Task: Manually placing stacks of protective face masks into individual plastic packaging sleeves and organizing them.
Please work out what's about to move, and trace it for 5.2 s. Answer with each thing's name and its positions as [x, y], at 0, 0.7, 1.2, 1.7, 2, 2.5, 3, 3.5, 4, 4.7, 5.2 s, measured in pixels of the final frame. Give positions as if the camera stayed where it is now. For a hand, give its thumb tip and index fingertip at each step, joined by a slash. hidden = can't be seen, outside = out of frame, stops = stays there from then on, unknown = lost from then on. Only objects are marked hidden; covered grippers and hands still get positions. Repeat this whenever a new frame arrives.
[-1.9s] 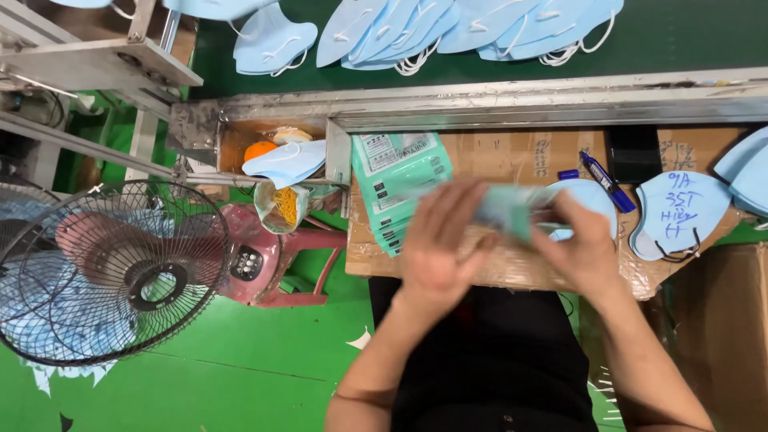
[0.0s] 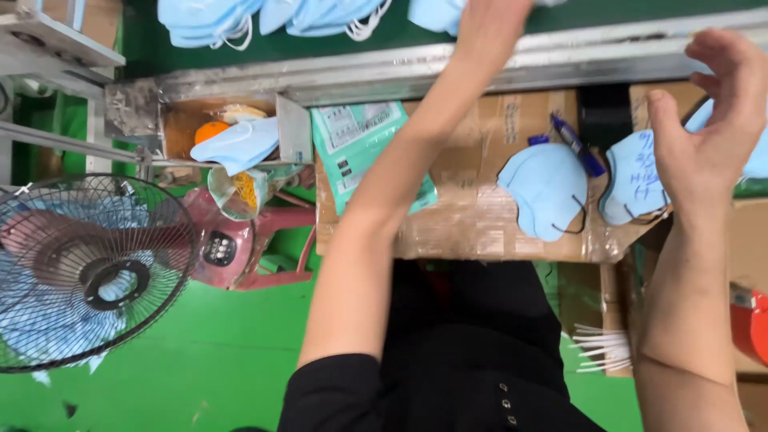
stack of blue face masks: hidden [478, 208] [459, 206] [467, 203] [499, 182] [476, 201] [460, 196] [409, 146] [409, 196] [467, 177] [461, 158]
green and clear plastic sleeve: [358, 138] [358, 138] [358, 138] [358, 138] [358, 138] [358, 138] [358, 138] [334, 127] [374, 142] [424, 124] [419, 126]
right hand: [656, 101]/[706, 47] [477, 226]/[509, 160] [478, 241]/[515, 156] [483, 220]/[497, 176] [532, 181]/[540, 165] [498, 211]/[536, 161] [496, 201]/[499, 182] [443, 138]/[438, 127] [428, 177]/[441, 171] [471, 158]/[555, 114] [481, 169]/[520, 144]

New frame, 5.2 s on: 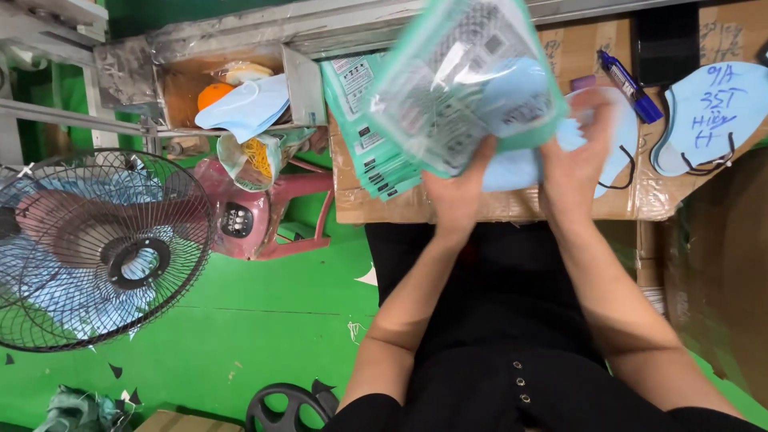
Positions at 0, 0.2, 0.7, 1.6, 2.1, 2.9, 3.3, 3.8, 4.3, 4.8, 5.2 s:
stack of blue face masks: [516, 120] [503, 101] [509, 168] [539, 182] hidden hidden hidden hidden hidden hidden hidden
green and clear plastic sleeve: [466, 84] [467, 83] [533, 153] [542, 167] hidden hidden hidden hidden hidden hidden hidden
stack of blue face masks: hidden hidden hidden hidden hidden outside [525, 67] [508, 178] [516, 166] [483, 98] [425, 113]
green and clear plastic sleeve: [354, 90] [354, 90] [354, 90] [354, 90] [354, 90] [354, 90] [354, 90] [354, 90] [354, 90] [368, 91] [345, 104]
left hand: [488, 141]/[472, 123] [491, 150]/[483, 139] [519, 175]/[515, 144] [502, 171]/[498, 161] [474, 140]/[442, 91] outside [482, 105]/[480, 68] [507, 195]/[475, 144] [500, 181]/[470, 137] [379, 107]/[380, 101] [392, 121]/[390, 107]
right hand: [532, 131]/[579, 100] [518, 150]/[513, 142] [542, 174]/[562, 147] [567, 150]/[570, 143] outside outside [573, 71]/[558, 39] [501, 203]/[512, 137] [509, 188]/[525, 138] [510, 89]/[501, 66] [438, 101]/[442, 81]

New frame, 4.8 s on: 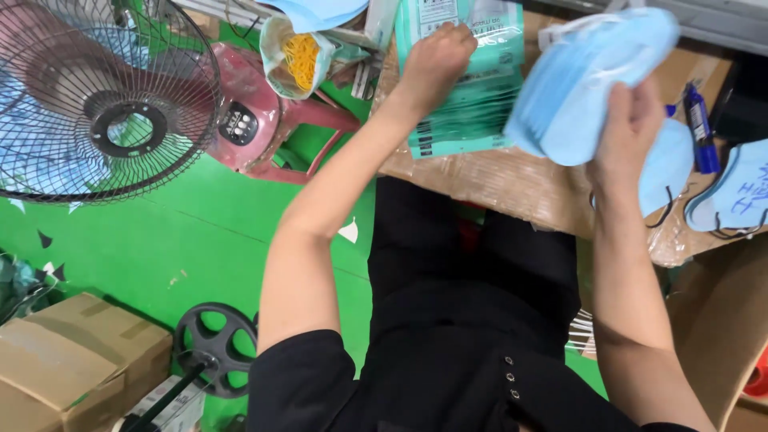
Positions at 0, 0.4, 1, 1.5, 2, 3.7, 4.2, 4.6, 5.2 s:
stack of blue face masks: [588, 84] [525, 77] [571, 142] [560, 98] [590, 154] hidden hidden hidden hidden
green and clear plastic sleeve: [462, 34] [444, 38] [567, 80] [503, 81] [568, 151] hidden hidden hidden hidden
left hand: [465, 56]/[470, 49] [483, 74]/[490, 57] [499, 124]/[486, 100] [520, 134]/[516, 122] [584, 161]/[585, 119] unknown
right hand: [623, 84]/[624, 56] [548, 68]/[559, 48] [594, 104]/[607, 95] [563, 153]/[559, 143] [599, 169]/[629, 153] [757, 85]/outside [704, 104]/[720, 82] [721, 93]/outside [582, 198]/[640, 120]

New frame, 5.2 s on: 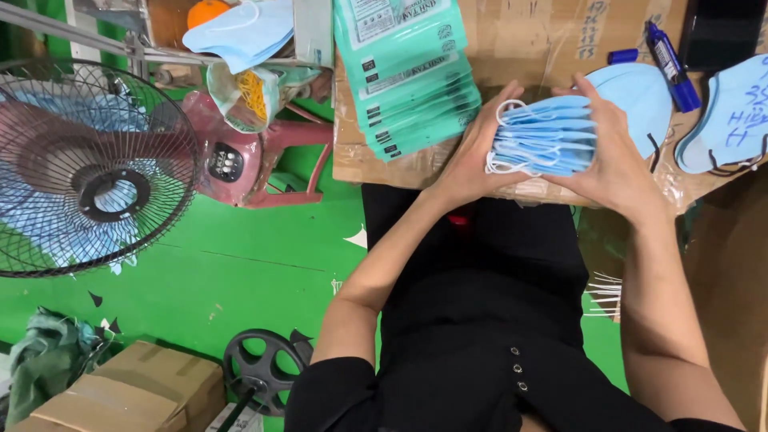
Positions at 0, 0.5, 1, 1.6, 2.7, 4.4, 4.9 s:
stack of blue face masks: [542, 136] [544, 143] [588, 66] [495, 93] [572, 15] hidden hidden
green and clear plastic sleeve: [398, 22] [398, 22] [391, 44] [372, 35] outside hidden hidden
left hand: [533, 178]/[510, 81] [534, 167]/[507, 99] [428, 45]/[426, 31] [459, 72]/[457, 59] [555, 148]/[555, 133] outside [554, 186]/[531, 77]
right hand: [545, 169]/[582, 79] [534, 168]/[587, 89] [609, 61]/[619, 26] [512, 82]/[511, 65] [572, 107]/[567, 99] outside [570, 151]/[595, 101]

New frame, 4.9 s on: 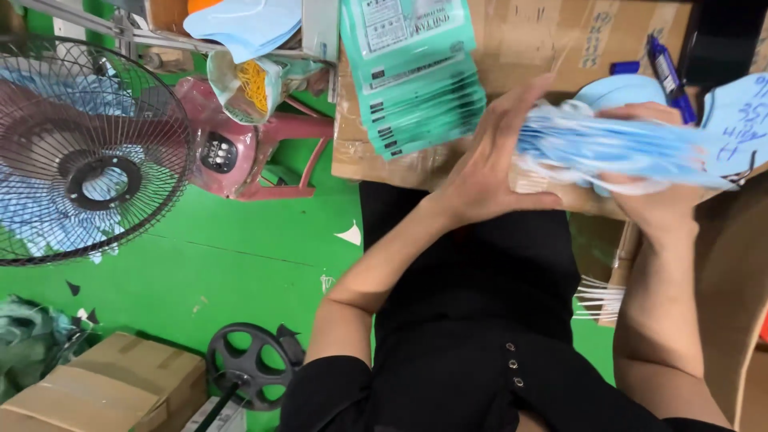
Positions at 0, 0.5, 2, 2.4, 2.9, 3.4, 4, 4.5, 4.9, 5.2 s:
stack of blue face masks: [612, 144] [547, 155] [548, 139] [568, 80] [484, 85] [541, 117] [492, 58] [481, 106] [522, 159] [573, 154]
green and clear plastic sleeve: [406, 26] [406, 26] [406, 26] [406, 24] [416, 15] [543, 45] [428, 40] [455, 90] [523, 143] [590, 137]
left hand: [563, 195]/[550, 86] [535, 175]/[520, 97] [528, 163]/[516, 106] [424, 46]/[423, 34] [446, 64]/[449, 45] [467, 107]/[444, 71] [466, 110]/[460, 94] [455, 118]/[451, 70] [462, 109]/[460, 100] [533, 112]/[529, 101]
right hand: [578, 160]/[606, 112] [533, 182]/[602, 90] [543, 158]/[567, 118] [595, 73]/[598, 40] [501, 69]/[503, 58] [551, 91]/[567, 74] [506, 113]/[496, 100] [523, 128]/[544, 120] [621, 104]/[628, 105] [643, 108]/[651, 105]

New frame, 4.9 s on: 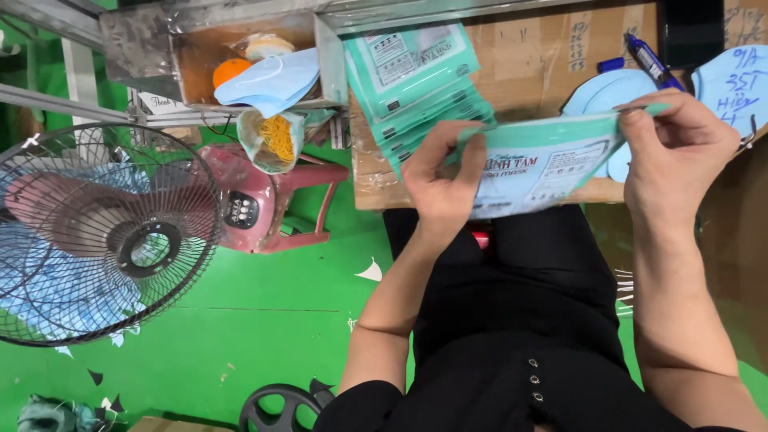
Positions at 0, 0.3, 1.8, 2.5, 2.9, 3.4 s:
stack of blue face masks: [546, 172] [592, 159] hidden hidden hidden hidden
green and clear plastic sleeve: [550, 160] [598, 145] hidden hidden hidden hidden
stack of blue face masks: hidden hidden outside [534, 138] [564, 129] [550, 167]
left hand: [484, 139]/[480, 131] [549, 130]/[543, 121] [725, 115]/[710, 20] [529, 174]/[510, 149] [521, 184]/[463, 143] [552, 189]/[538, 128]
right hand: [625, 108]/[631, 107] [645, 107]/[652, 103] outside [567, 180]/[629, 82] [561, 165]/[614, 105] [542, 201]/[579, 108]

